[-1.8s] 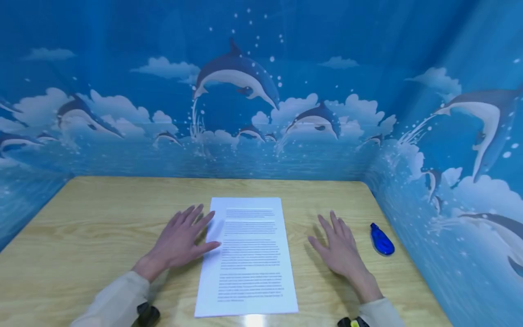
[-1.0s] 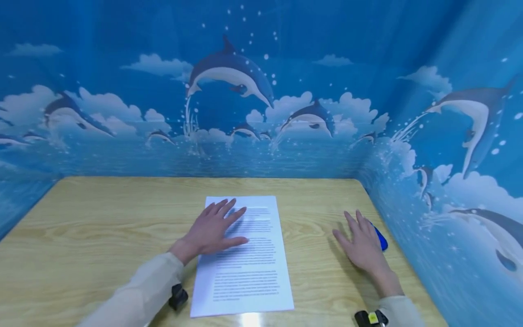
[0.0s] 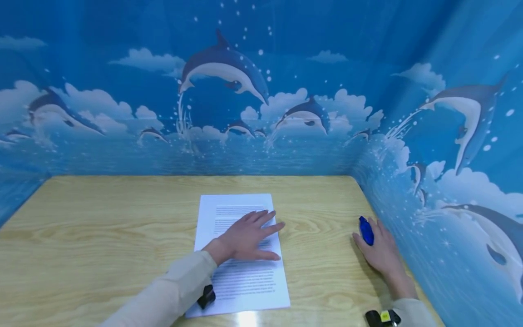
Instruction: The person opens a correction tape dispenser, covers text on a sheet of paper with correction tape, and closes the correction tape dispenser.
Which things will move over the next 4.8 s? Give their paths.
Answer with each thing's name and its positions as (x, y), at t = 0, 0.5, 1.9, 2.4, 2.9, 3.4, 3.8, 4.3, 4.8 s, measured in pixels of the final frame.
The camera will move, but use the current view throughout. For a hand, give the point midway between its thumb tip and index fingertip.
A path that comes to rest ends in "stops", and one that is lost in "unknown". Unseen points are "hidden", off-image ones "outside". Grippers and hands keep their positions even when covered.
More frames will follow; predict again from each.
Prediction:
blue correction tape dispenser: (367, 232) (367, 231) (352, 220) (327, 211) (298, 208) (276, 212) (271, 213) (266, 216) (268, 217)
right hand: (362, 226) (365, 228) (349, 219) (325, 210) (295, 208) (273, 213) (268, 214) (268, 212) (271, 208)

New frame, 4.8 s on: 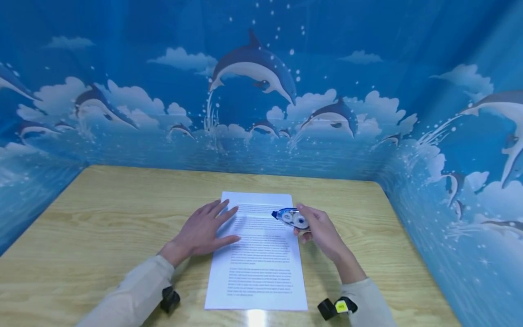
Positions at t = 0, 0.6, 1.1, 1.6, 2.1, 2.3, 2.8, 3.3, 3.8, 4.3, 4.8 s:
blue correction tape dispenser: (292, 218) (286, 221) (281, 224) stops
right hand: (293, 209) (287, 213) (282, 218) stops

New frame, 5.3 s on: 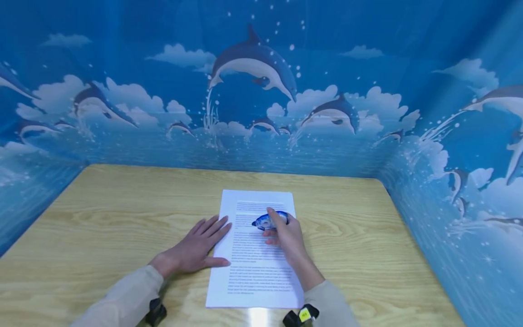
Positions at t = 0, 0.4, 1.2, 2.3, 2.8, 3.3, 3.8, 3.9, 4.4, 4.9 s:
blue correction tape dispenser: (269, 221) (254, 223) (251, 225) (250, 223) (253, 223) (259, 223) (266, 223) (268, 223) (275, 224) (279, 224)
right hand: (268, 213) (248, 219) (243, 222) (243, 222) (245, 222) (250, 222) (258, 224) (259, 224) (266, 225) (271, 225)

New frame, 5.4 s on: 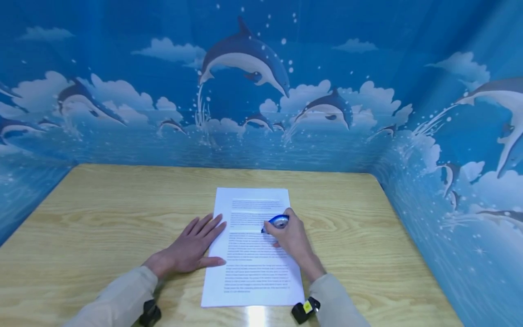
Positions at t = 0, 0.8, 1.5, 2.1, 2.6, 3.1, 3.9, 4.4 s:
blue correction tape dispenser: (279, 222) (285, 222) (291, 222) (295, 222) (300, 222) (301, 222) (295, 218) (281, 216)
right hand: (271, 224) (277, 223) (283, 224) (287, 224) (292, 224) (294, 224) (299, 212) (286, 211)

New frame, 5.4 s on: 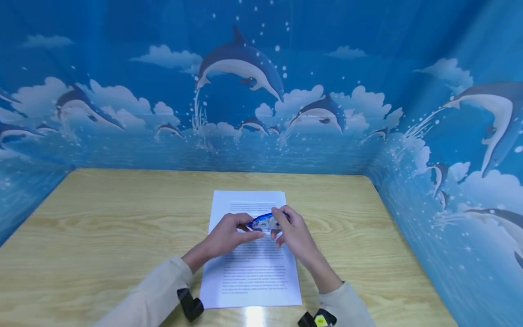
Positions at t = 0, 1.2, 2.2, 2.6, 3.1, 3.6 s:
blue correction tape dispenser: (266, 223) (262, 224) (269, 223) (304, 216) (353, 219) (381, 228)
left hand: (262, 232) (247, 228) (241, 221) (260, 220) unknown
right hand: (272, 215) (265, 217) (270, 225) (302, 218) (350, 219) (377, 228)

